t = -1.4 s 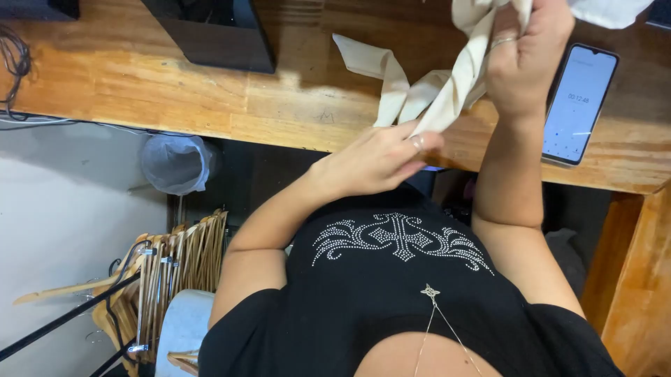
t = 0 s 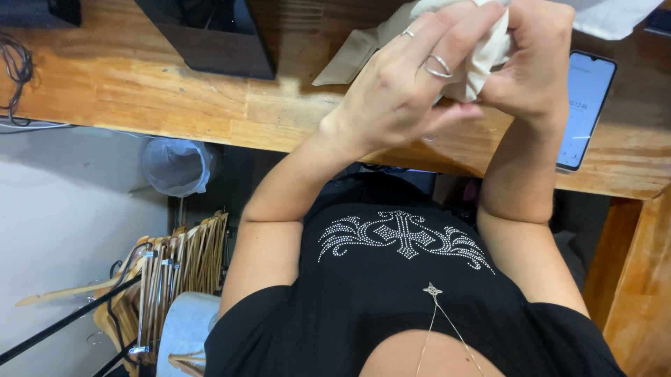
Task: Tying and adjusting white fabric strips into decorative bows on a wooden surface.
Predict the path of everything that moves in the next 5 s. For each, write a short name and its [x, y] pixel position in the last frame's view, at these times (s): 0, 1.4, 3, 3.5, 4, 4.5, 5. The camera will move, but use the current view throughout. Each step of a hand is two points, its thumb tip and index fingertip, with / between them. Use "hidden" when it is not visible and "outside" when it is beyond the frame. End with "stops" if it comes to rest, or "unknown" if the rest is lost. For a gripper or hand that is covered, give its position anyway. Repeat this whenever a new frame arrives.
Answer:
cream-white fabric garment with long tie strips: [484, 42] [465, 29] [455, 30] [444, 37] [440, 33] [455, 44] [464, 54]
left hand: [497, 107]/[492, 13] [429, 11]/[423, 28] unknown
right hand: [458, 51]/[501, 54] [462, 33]/[460, 28] [484, 46]/[485, 56] [528, 53]/[515, 6] [459, 52]/[460, 53] [543, 79]/[539, 76] unknown

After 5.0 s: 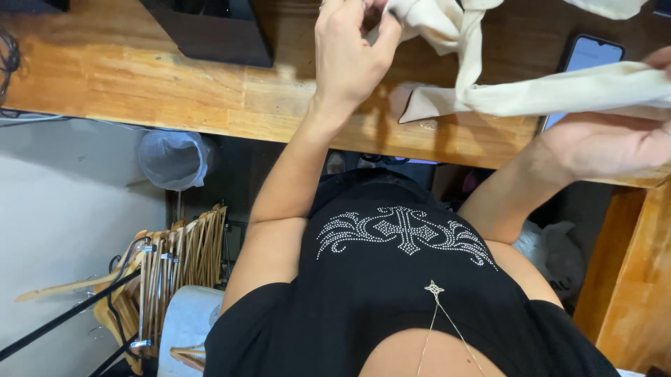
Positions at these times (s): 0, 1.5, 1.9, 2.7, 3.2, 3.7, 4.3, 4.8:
cream-white fabric garment with long tie strips: [467, 42] [482, 34] [491, 25] [479, 44] [446, 52] [452, 67] [458, 64] [440, 33]
left hand: [390, 16]/[384, 22] [393, 140]/[391, 127] [391, 107]/[394, 86] [461, 124]/[507, 71] [394, 52]/[415, 30] [447, 118]/[447, 111] [424, 122]/[379, 99] [422, 116]/[431, 120]

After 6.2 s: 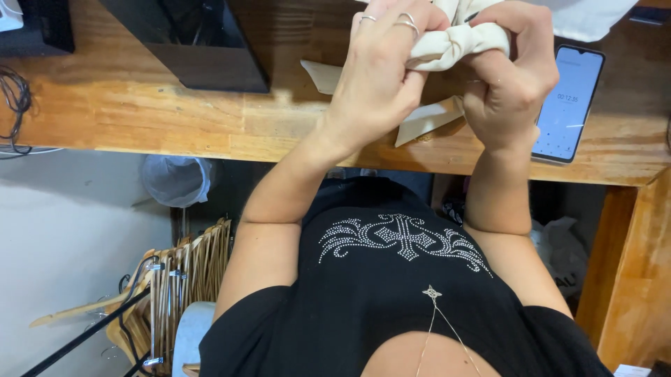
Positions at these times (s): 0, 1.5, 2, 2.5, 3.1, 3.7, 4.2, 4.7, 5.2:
cream-white fabric garment with long tie strips: [458, 40] [447, 32] [434, 36] [439, 44] [441, 44] [453, 42] [457, 35] [449, 47] [436, 75]
right hand: [467, 38]/[464, 51] [475, 74]/[477, 81] [481, 78]/[474, 73] [449, 65]/[470, 34] [505, 64]/[506, 78] [532, 77]/[545, 87] [441, 97]/[441, 97] [477, 121]/[480, 103] [518, 120]/[499, 107]

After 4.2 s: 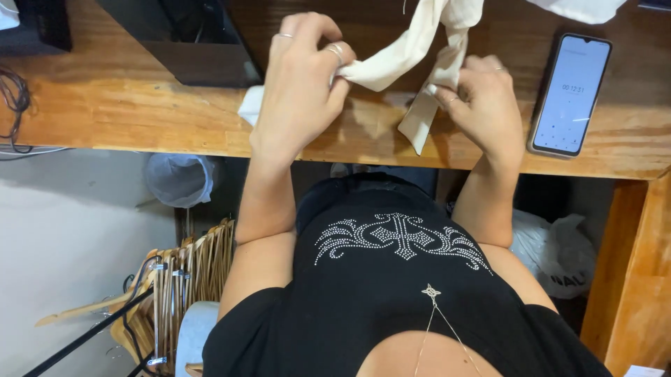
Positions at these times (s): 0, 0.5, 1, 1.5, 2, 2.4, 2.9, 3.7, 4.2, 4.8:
cream-white fabric garment with long tie strips: [451, 23] [440, 32] [426, 62] [413, 39] [398, 46] [399, 37] [428, 25] [449, 21] [434, 2] outside
left hand: [339, 73]/[344, 65] [403, 122]/[433, 65] [395, 65]/[412, 53] [379, 64]/[419, 56] [377, 65]/[380, 49] [383, 145]/[390, 140] [410, 17]/[399, 27] [407, 20]/outside [386, 25]/outside outside
right hand: [437, 88]/[437, 89] [472, 110]/[474, 91] [513, 108]/[493, 95] [414, 92]/[399, 74] [403, 90]/[417, 47] [425, 52]/[403, 31] [436, 59]/[441, 73] [448, 57]/[476, 18] [460, 16]/[444, 14] [465, 17]/[464, 20]

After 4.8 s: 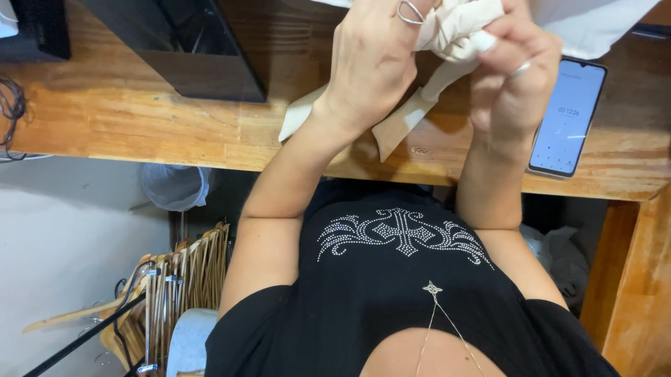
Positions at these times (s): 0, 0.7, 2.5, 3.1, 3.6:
cream-white fabric garment with long tie strips: [453, 26] [449, 50] [455, 43] [431, 64] [431, 67]
left hand: [406, 23]/[429, 1] [408, 54]/[436, 15] unknown
right hand: [479, 45]/[477, 48] [466, 53]/[494, 70] [461, 72]/[479, 71] [465, 68]/[441, 46] [518, 71]/[480, 22]

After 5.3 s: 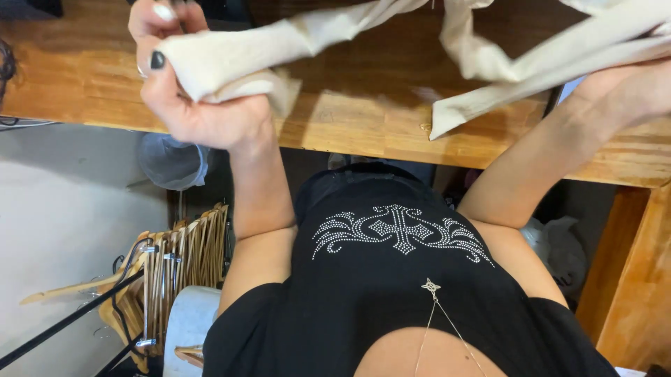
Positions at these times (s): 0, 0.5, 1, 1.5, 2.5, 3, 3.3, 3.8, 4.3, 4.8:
cream-white fabric garment with long tie strips: [461, 26] [451, 21] [438, 16] [445, 63] [453, 43] [428, 46] [440, 58] [422, 68] [446, 31] [473, 26]
left hand: [153, 65]/[167, 24] [403, 73]/[368, 59] [349, 46]/[346, 58] [377, 112]/[408, 97] [446, 112]/[456, 41] [396, 99]/[427, 68] [415, 122]/[403, 62] [413, 144]/[414, 153] [412, 14]/[407, 33] [447, 91]/[492, 32]
right hand: outside [542, 9]/[524, 23] [423, 63]/[425, 70] [469, 80]/[475, 86] [484, 119]/[481, 107] [425, 107]/[441, 61] [473, 99]/[455, 64] [430, 36]/[410, 45] [471, 46]/[462, 69] [435, 47]/[451, 43]

